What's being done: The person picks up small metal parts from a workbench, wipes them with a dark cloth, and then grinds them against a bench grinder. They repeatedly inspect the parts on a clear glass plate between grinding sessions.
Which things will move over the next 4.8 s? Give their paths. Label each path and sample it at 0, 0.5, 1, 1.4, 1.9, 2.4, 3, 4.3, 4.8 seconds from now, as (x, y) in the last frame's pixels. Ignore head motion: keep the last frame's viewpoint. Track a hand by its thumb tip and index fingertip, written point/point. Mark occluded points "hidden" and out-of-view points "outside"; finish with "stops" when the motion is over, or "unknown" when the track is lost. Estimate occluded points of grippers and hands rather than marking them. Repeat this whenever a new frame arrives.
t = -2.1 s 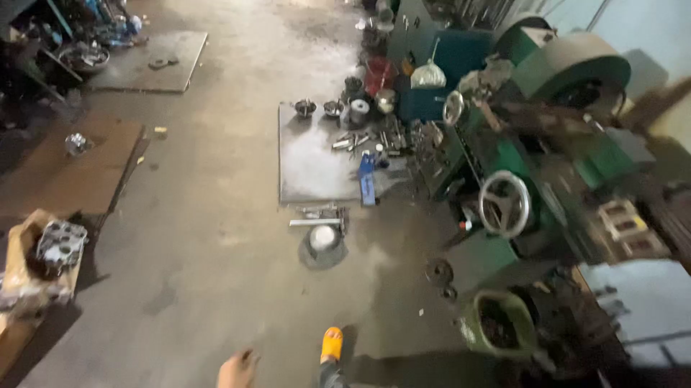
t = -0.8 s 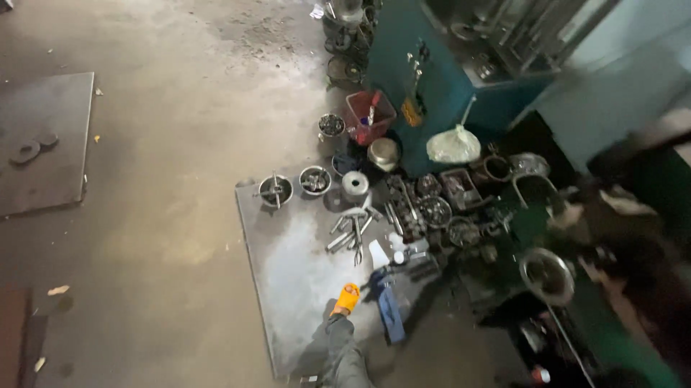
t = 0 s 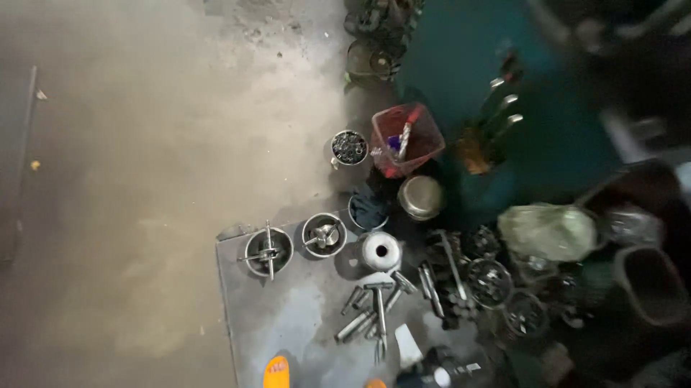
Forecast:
steel connecting rod: hidden hidden hidden hidden (334, 233) (334, 233) (334, 233) (334, 222) (330, 218)
crankshaft half with round web: (318, 237) (318, 237) (332, 223) (332, 223) (325, 261) stops
crankshaft half with round web: (330, 234) (330, 234) (330, 234) (337, 218) (344, 246) (343, 257) stops

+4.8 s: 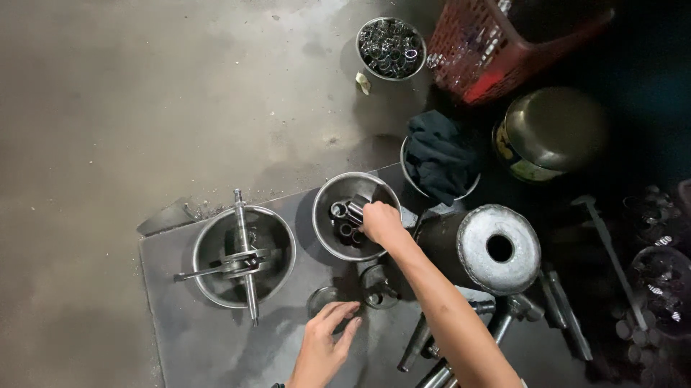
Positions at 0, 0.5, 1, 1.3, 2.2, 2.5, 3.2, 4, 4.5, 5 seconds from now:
steel connecting rod: (349, 217) (376, 241) (336, 355) (318, 383) hidden hidden hidden hidden hidden hidden
dark cloth: (439, 155) (439, 155) (437, 155) (480, 153) (485, 317) (452, 290) (485, 255) (523, 179) (531, 213) (542, 261)
left hand: (358, 323)/(355, 306) (333, 267)/(338, 259) (315, 317)/(325, 313) (306, 316)/(316, 305) (565, 256)/(592, 233) (579, 245)/(608, 229) (446, 324)/(446, 330) (545, 226)/(534, 183) (545, 317)/(546, 284) (500, 294)/(490, 281)
right hand: (366, 221)/(372, 218) (359, 242)/(367, 234) (461, 166)/(466, 148) (559, 105)/(552, 107) (539, 348)/(531, 319) (503, 278)/(480, 256) (474, 252)/(523, 222) (566, 177)/(562, 149) (626, 185)/(616, 158) (530, 243)/(570, 238)

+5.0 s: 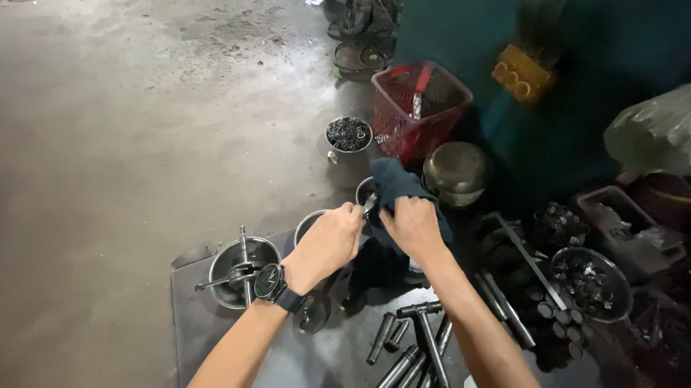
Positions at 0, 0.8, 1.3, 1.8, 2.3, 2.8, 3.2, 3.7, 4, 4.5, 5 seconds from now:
steel connecting rod: (364, 210) (347, 187) (326, 223) (309, 237) (292, 251) (308, 283) (309, 286) (302, 301) (298, 273) (284, 268) (289, 271)
dark cloth: (394, 216) (376, 213) (356, 253) (334, 243) (371, 205) (375, 211) (383, 209) (383, 209) (386, 218) (368, 233) (317, 267)
left hand: (358, 224)/(354, 221) (347, 198)/(344, 204) (317, 223)/(314, 216) (310, 254)/(305, 245) (292, 258)/(292, 252) (314, 288)/(314, 275) (295, 292)/(303, 277) (306, 300)/(304, 290) (294, 283)/(284, 275) (296, 274)/(288, 270) (291, 288)/(294, 274)
right hand: (384, 208)/(397, 199) (390, 195)/(393, 175) (354, 232)/(348, 222) (327, 235)/(319, 211) (402, 180)/(376, 173) (378, 204)/(378, 165) (397, 185)/(391, 169) (395, 184)/(395, 166) (389, 186)/(391, 171) (376, 220)/(372, 206) (327, 275)/(319, 260)

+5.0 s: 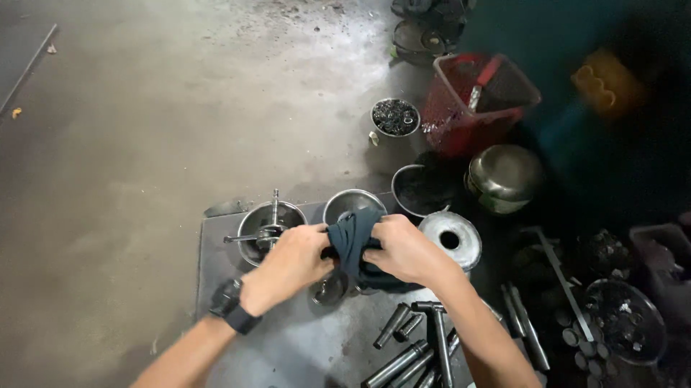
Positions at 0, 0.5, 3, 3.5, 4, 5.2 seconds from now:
steel connecting rod: (327, 242) (337, 227) hidden (478, 272) (478, 272) (567, 67)
dark cloth: (358, 246) (363, 242) hidden (447, 218) stops
clear glass plate: hidden hidden hidden outside (502, 192) (386, 146)
left hand: (330, 260)/(335, 246) (341, 235)/(339, 229) unknown
right hand: (367, 256)/(363, 240) (377, 232)/(391, 226) outside outside (519, 243)/(507, 185) (633, 104)/(617, 71)

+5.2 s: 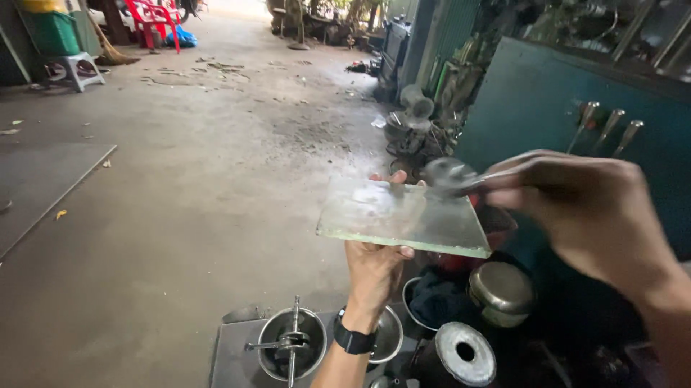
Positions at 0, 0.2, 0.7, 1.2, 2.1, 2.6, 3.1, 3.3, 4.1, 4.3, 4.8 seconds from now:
steel connecting rod: (480, 181) (413, 198) (386, 201) (379, 201) (384, 205) (376, 205) (372, 204) (371, 206) (370, 209) (373, 209) (391, 195)
clear glass plate: (402, 217) (400, 212) (389, 214) (379, 215) (388, 218) (380, 218) (372, 219) (370, 221) (369, 225) (371, 224) (379, 222)
left hand: (418, 252)/(380, 179) (413, 242)/(377, 181) (394, 235)/(364, 177) (386, 241)/(354, 173) (396, 235)/(361, 182) (388, 232)/(355, 179) (372, 232)/(352, 180) (368, 237)/(355, 181) (363, 254)/(357, 190) (367, 250)/(359, 198) (385, 242)/(371, 202)
right hand: (511, 196)/(501, 183) (431, 208)/(414, 196) (428, 185)/(412, 166) (438, 189)/(425, 174) (419, 191)/(403, 174) (419, 186)/(410, 169) (415, 187)/(401, 171) (414, 189)/(400, 175) (403, 196)/(388, 181) (386, 219)/(372, 183) (407, 208)/(402, 195)

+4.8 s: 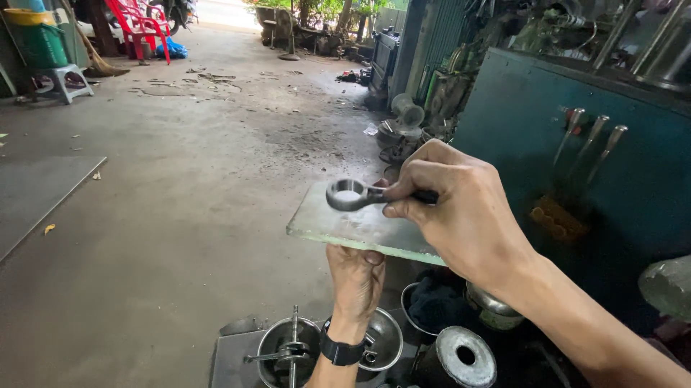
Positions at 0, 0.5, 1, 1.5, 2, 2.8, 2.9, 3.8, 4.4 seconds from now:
steel connecting rod: (383, 195) (381, 210) (378, 212) (384, 221) (381, 225) (380, 227) (379, 228) (386, 229) (407, 239)
clear glass plate: (371, 223) (374, 223) (373, 223) (378, 233) (374, 238) (374, 241) (373, 242) (379, 245) (395, 256)
left hand: (378, 242)/(364, 203) (384, 243)/(357, 185) (384, 248)/(356, 184) (396, 260)/(357, 186) (388, 283)/(355, 183) (382, 282)/(351, 188) (382, 278)/(351, 189) (393, 267)/(358, 195) (408, 282)/(379, 205)
right hand: (399, 208)/(395, 195) (401, 197)/(388, 185) (400, 196)/(386, 187) (402, 233)/(392, 222) (404, 237)/(393, 229) (400, 242)/(388, 232) (398, 242)/(388, 232) (401, 246)/(388, 234) (414, 254)/(396, 229)

